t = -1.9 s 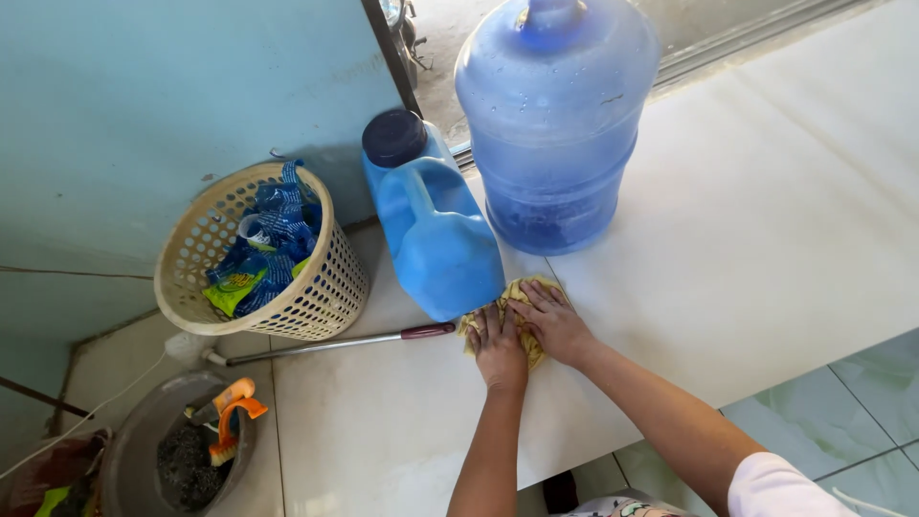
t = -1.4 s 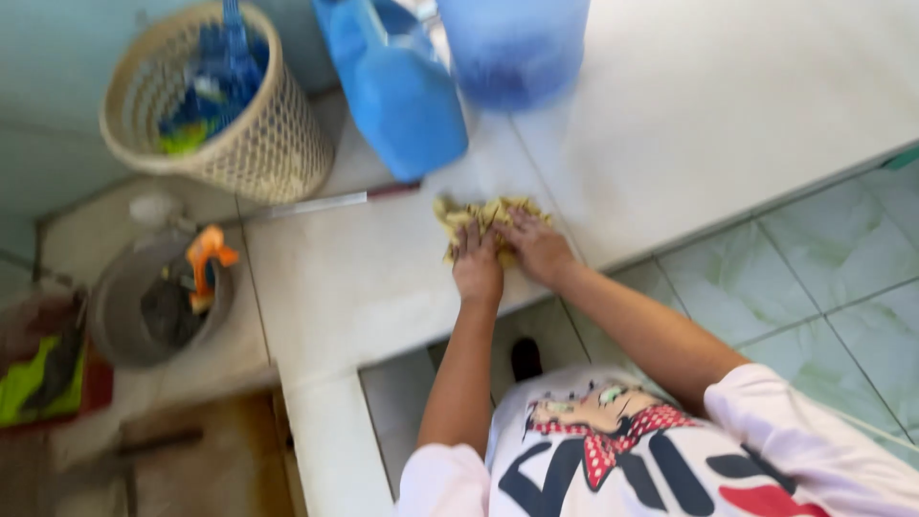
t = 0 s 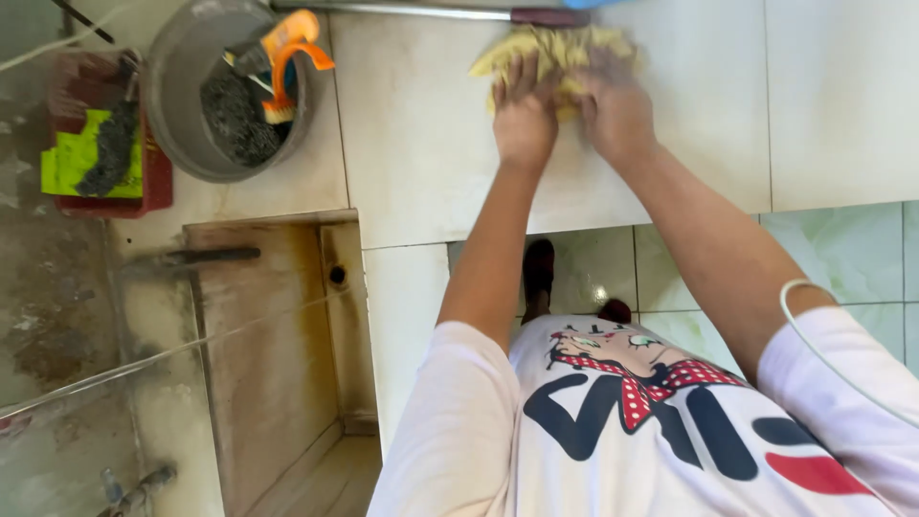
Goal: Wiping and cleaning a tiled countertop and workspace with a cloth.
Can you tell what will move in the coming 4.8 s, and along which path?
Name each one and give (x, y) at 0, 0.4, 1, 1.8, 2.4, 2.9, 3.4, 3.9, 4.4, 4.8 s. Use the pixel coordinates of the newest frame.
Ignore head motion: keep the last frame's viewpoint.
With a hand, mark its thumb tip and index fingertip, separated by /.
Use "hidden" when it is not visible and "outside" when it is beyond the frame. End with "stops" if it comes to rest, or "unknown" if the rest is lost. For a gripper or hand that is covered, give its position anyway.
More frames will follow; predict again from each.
yellow cloth: (556, 60) (582, 173) (639, 152) outside (794, 190) outside outside outside outside outside
left hand: (548, 88)/(555, 54) (577, 203)/(584, 184) (627, 176)/(627, 140) (710, 22)/outside (756, 224)/(786, 199) (889, 253)/outside outside outside outside outside
right hand: (586, 99)/(572, 69) (615, 212)/(603, 190) (640, 183)/(647, 153) (745, 19)/outside (821, 232)/(811, 210) (880, 248)/outside outside outside outside outside

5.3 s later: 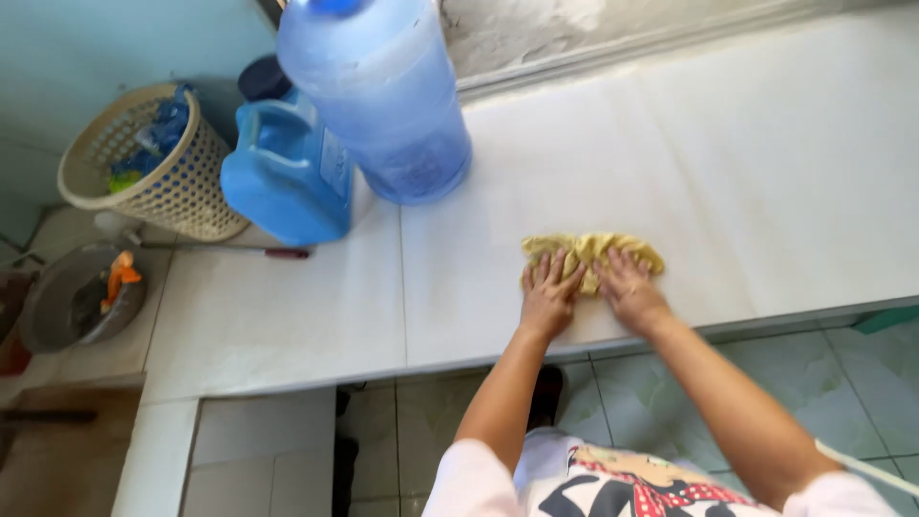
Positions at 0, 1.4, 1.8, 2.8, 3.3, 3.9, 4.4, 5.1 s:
yellow cloth: (590, 257) (547, 168) (550, 159) (567, 314) (594, 248) (604, 171) (599, 179) (575, 321)
left hand: (576, 288)/(585, 261) (533, 198)/(542, 172) (532, 187)/(542, 164) (538, 356)/(558, 330) (580, 281)/(585, 249) (591, 189)/(596, 166) (583, 209)/(595, 185) (562, 351)/(575, 331)
right hand: (602, 283)/(593, 259) (549, 186)/(544, 170) (553, 172)/(548, 160) (594, 345)/(576, 327) (591, 279)/(588, 250) (601, 190)/(597, 171) (608, 196)/(599, 183) (598, 350)/(584, 333)

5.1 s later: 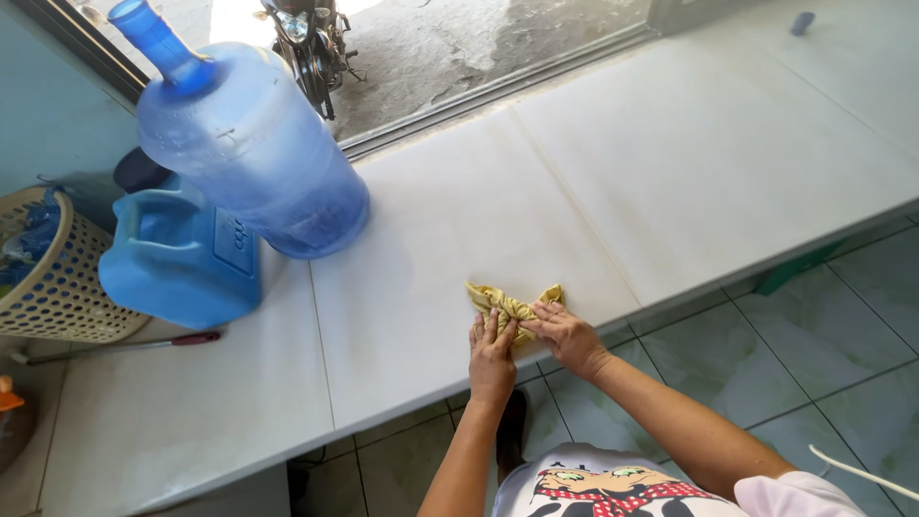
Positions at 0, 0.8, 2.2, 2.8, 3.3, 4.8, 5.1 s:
yellow cloth: (514, 309) (573, 255) (579, 206) (669, 237) (625, 219) (670, 230) (715, 243)
left hand: (509, 341)/(516, 318) (575, 283)/(564, 243) (582, 233)/(572, 210) (652, 273)/(655, 237) (632, 247)/(616, 217) (682, 266)/(671, 239) (718, 277)/(709, 244)
right hand: (541, 331)/(524, 318) (581, 279)/(570, 246) (598, 217)/(582, 208) (694, 255)/(675, 237) (639, 242)/(623, 218) (705, 246)/(685, 236) (745, 263)/(725, 247)

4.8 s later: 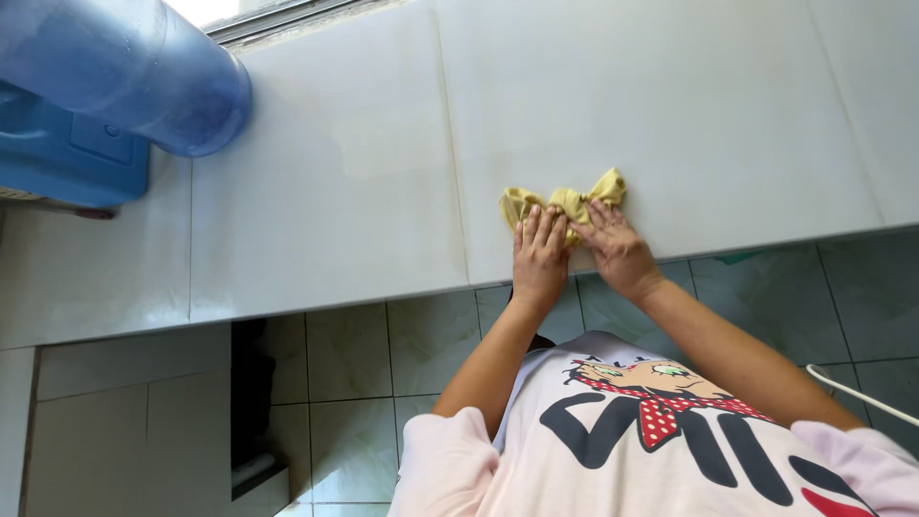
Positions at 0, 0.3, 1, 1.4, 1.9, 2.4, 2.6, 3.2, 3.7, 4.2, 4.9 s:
yellow cloth: (566, 207) (582, 245) (646, 91) outside outside (700, 78) (712, 146) (627, 242) (439, 260) (368, 221) (287, 166)
left hand: (564, 249)/(563, 217) (575, 280)/(575, 244) (635, 127)/(630, 89) (643, 20)/outside (648, 21)/outside (693, 127)/(684, 96) (708, 194)/(702, 164) (604, 280)/(611, 251) (437, 294)/(433, 272) (377, 254)/(362, 233) (295, 192)/(278, 174)
right hand: (591, 239)/(573, 221) (601, 278)/(583, 255) (651, 116)/(637, 94) (653, 9)/outside (664, 7)/outside (720, 109)/(701, 96) (736, 179)/(718, 164) (637, 272)/(621, 259) (457, 284)/(434, 278) (387, 235)/(364, 233) (300, 171)/(275, 167)

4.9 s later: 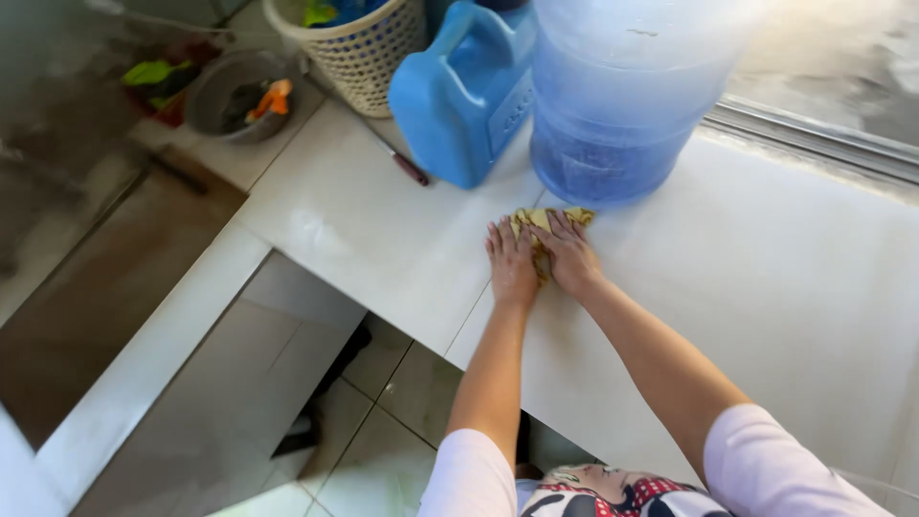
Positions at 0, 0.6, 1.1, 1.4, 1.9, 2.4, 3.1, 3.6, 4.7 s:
yellow cloth: (544, 231) (513, 254) (516, 326) (547, 308) (598, 232) (551, 255) (465, 281) (544, 231) (515, 256)
left hand: (527, 258)/(525, 229) (495, 285)/(501, 260) (498, 353)/(507, 330) (526, 324)/(540, 301) (577, 242)/(593, 217) (525, 273)/(542, 254) (445, 302)/(462, 277) (532, 250)/(543, 223) (493, 272)/(512, 260)
right hand: (554, 246)/(533, 224) (520, 288)/(506, 264) (521, 365)/(514, 343) (553, 335)/(546, 307) (599, 249)/(595, 227) (543, 286)/(545, 266) (463, 315)/(463, 288) (535, 259)/(539, 234) (510, 289)/(506, 268)

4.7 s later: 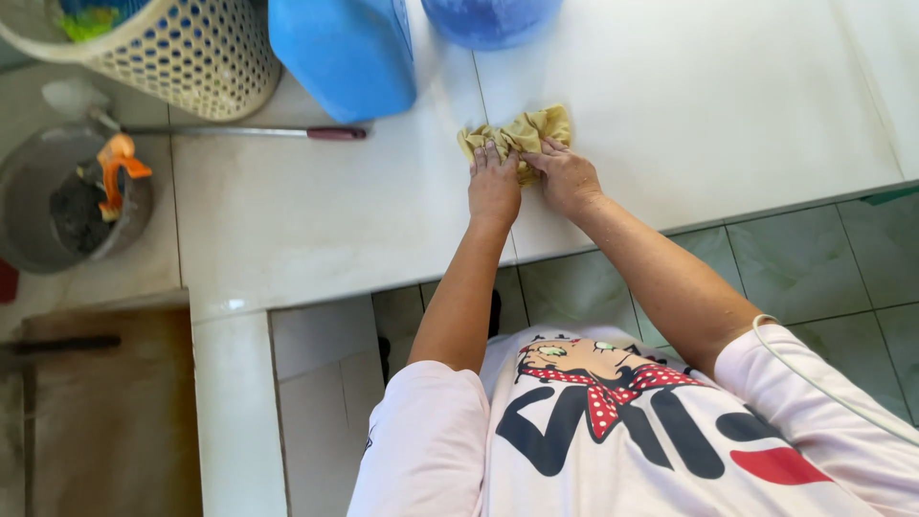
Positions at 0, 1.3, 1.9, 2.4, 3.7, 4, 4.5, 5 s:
yellow cloth: (518, 139) (530, 109) (524, 84) (525, 168) (496, 160) (499, 125) (456, 224) (377, 273)
left hand: (508, 174)/(513, 149) (526, 144)/(523, 109) (516, 113)/(518, 86) (518, 201)/(519, 176) (490, 192)/(485, 157) (494, 157)/(493, 123) (441, 253)/(452, 228) (370, 306)/(376, 277)
right hand: (546, 169)/(524, 156) (538, 143)/(531, 104) (536, 109)/(528, 79) (541, 197)/(527, 172) (495, 190)/(492, 152) (501, 150)/(498, 110) (469, 254)/(461, 229) (402, 301)/(386, 276)

